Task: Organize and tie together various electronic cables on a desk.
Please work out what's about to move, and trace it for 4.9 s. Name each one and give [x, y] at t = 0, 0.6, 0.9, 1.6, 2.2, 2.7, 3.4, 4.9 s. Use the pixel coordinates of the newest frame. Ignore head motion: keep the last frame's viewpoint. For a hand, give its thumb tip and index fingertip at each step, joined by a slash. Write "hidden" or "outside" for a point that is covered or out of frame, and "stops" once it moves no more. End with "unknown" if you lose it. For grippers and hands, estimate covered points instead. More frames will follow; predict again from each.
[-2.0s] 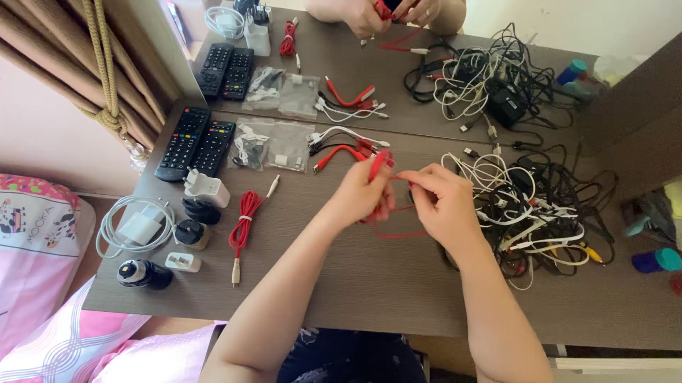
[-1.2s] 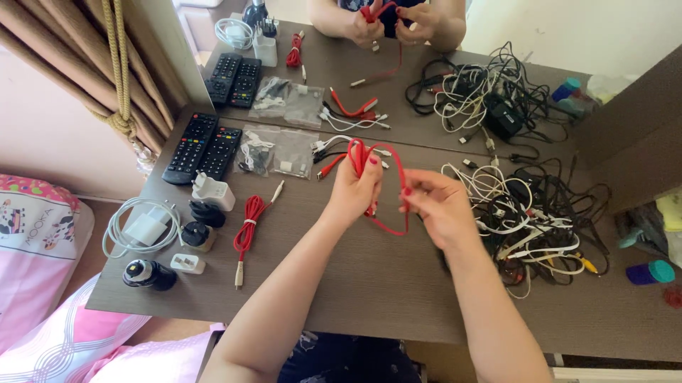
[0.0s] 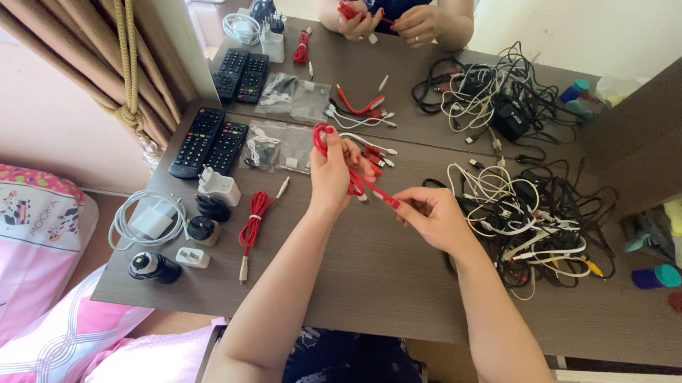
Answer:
flat red USB cable: [341, 165] [313, 161] [342, 173] [377, 207] [380, 196] [395, 183] [402, 204] [431, 217]
left hand: [330, 129]/[349, 156] [290, 120]/[310, 141] [350, 134]/[349, 159] [400, 188]/[394, 208] [402, 182]/[387, 194] [412, 187]/[407, 175] [420, 232]/[428, 188] [442, 235]/[421, 243]
right hand: [396, 207]/[391, 205] [358, 226]/[353, 219] [406, 204]/[401, 200] [397, 208]/[406, 197] [416, 186]/[417, 153] [417, 183]/[414, 171] [414, 196]/[417, 169] [470, 153]/[465, 197]

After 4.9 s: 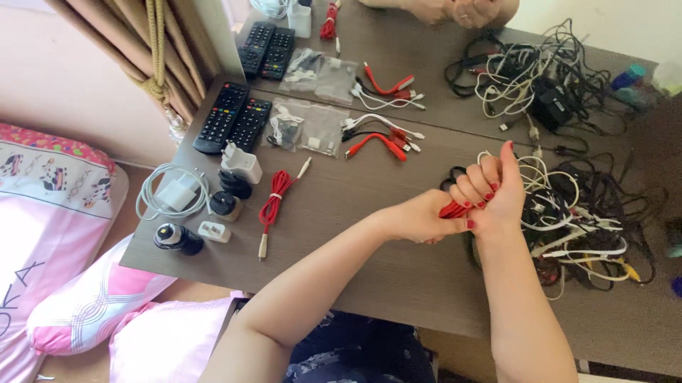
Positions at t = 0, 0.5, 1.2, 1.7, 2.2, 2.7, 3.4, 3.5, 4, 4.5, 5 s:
flat red USB cable: [460, 206] [449, 223] [524, 228] [616, 281] [650, 286] [609, 252] [454, 203] [448, 206] [436, 222] [448, 214] [453, 227]
small white cable tie: hidden hidden hidden outside outside [646, 282] [472, 230] [468, 235] [455, 261] [496, 218] [470, 228]
left hand: [471, 226]/[447, 232] [453, 200]/[467, 238] [531, 239]/[510, 233] [627, 284]/[605, 294] [658, 294]/[634, 306] [641, 290]/[641, 281] [467, 227]/[469, 227] [455, 234]/[457, 234] [443, 252]/[439, 251] [443, 200]/[439, 235] [444, 224]/[426, 235]
right hand: [512, 141]/[501, 187] [490, 149]/[489, 189] [581, 169]/[564, 204] outside outside [655, 291]/[666, 280] [478, 232]/[476, 225] [473, 236]/[469, 233] [472, 267]/[458, 262] [489, 227]/[497, 203] [464, 241]/[468, 211]

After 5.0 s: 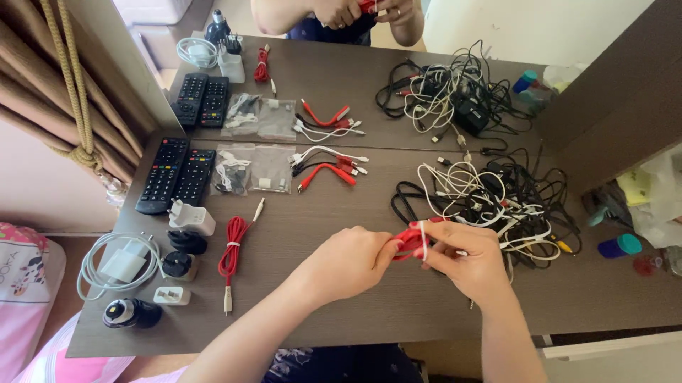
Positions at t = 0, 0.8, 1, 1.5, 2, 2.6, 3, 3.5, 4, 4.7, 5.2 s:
flat red USB cable: [407, 245] [417, 248] [409, 231] [375, 210] [371, 210] [378, 193] [380, 192] [378, 195] [369, 195] [273, 250] [260, 254]
small white cable tie: [423, 240] [404, 254] [394, 242] [372, 214] [370, 212] [377, 194] [375, 199] [374, 200] [368, 196] [272, 248] [259, 251]
left hand: [397, 244]/[385, 258] [403, 237]/[395, 232] [395, 218]/[397, 200] [354, 188]/[383, 186] [348, 188]/[374, 191] [382, 219]/[386, 216] [375, 220]/[367, 211] [372, 220]/[369, 211] [375, 224]/[360, 209] [233, 309]/[228, 272] [218, 311]/[205, 272]
right hand: [420, 255]/[417, 226] [405, 257]/[404, 238] [395, 251]/[403, 203] [386, 214]/[386, 168] [375, 220]/[377, 178] [400, 191]/[406, 170] [387, 202]/[390, 197] [392, 210]/[392, 201] [371, 216]/[367, 208] [282, 260]/[281, 247] [272, 275]/[263, 252]

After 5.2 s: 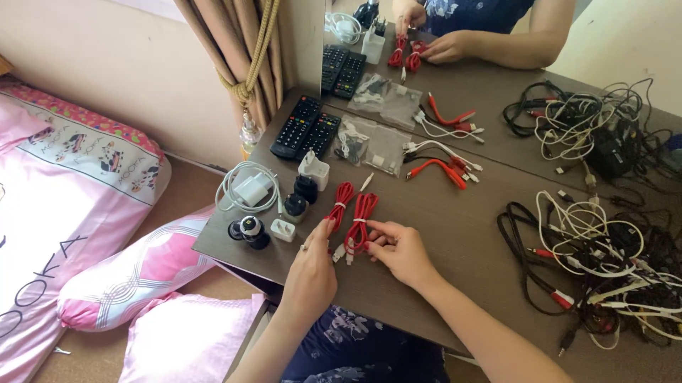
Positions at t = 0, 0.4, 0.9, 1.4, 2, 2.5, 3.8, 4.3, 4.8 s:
black power adapter with cord: [624, 236] [624, 236] [624, 236] [624, 236] [624, 236] [624, 236] [624, 236] [655, 226] outside
tangle of black and white cables: [602, 268] [602, 268] [602, 268] [602, 268] [583, 259] [597, 266] [618, 289] [641, 291] [631, 287]
left hand: [322, 257]/[325, 220] [328, 257]/[327, 219] [402, 309]/[422, 287] [572, 294]/[608, 266] [505, 229]/[508, 201] [527, 253]/[525, 245] [617, 214]/[612, 206] [655, 235]/[650, 202] outside
right hand: [368, 245]/[364, 222] [374, 235]/[374, 231] [467, 252]/[467, 249] [563, 296]/[587, 276] [593, 290]/[643, 285] [549, 293]/[568, 275] [632, 274]/[657, 272] [638, 271]/[663, 272] [664, 286]/outside

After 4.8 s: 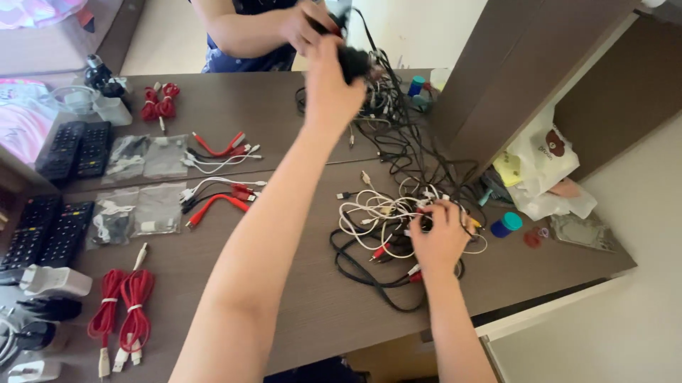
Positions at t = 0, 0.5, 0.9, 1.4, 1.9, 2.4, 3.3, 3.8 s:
black power adapter with cord: [352, 64] [295, 75] [328, 110] [290, 125] [356, 183] [207, 93] [164, 134] [274, 155]
tangle of black and white cables: [403, 229] [393, 234] [393, 234] [393, 234] [393, 234] [393, 223] [401, 224] [399, 214]
left hand: [359, 81]/[342, 47] [304, 88]/[276, 49] [335, 131]/[324, 85] [295, 114]/[292, 115] [343, 151]/[368, 166] [153, 83]/[229, 92] [125, 119]/[184, 133] [259, 131]/[285, 151]
right hand: [416, 218]/[426, 212] [422, 203]/[435, 180] [348, 186]/[349, 153] [349, 180]/[349, 185] [360, 139]/[371, 153] [395, 215]/[399, 200] [389, 176]/[379, 161] [469, 111]/[462, 102]

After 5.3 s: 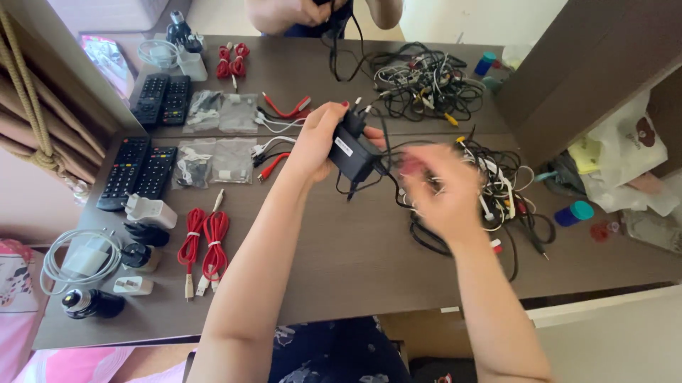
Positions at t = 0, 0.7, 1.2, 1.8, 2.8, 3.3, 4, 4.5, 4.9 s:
black power adapter with cord: [353, 152] [271, 112] [109, 88] [423, 201] [354, 136] [324, 127] [413, 198] [359, 139] [392, 162]
tangle of black and white cables: [480, 197] [480, 197] [450, 195] [467, 208] [466, 190] [464, 196] [464, 203] [459, 192] [472, 198]
left hand: [340, 106]/[352, 116] [260, 79]/[286, 87] [92, 70]/[124, 72] [442, 160]/[452, 165] [359, 87]/[368, 108] [332, 76]/[341, 92] [431, 158]/[436, 161] [359, 93]/[367, 101] [393, 114]/[398, 119]
right hand: [411, 168]/[415, 147] [440, 160]/[473, 104] [447, 156]/[442, 159] [450, 94]/[444, 91] [485, 142]/[497, 120] [455, 149]/[451, 144] [439, 116]/[439, 118] [473, 160]/[482, 162] [428, 181]/[433, 177]

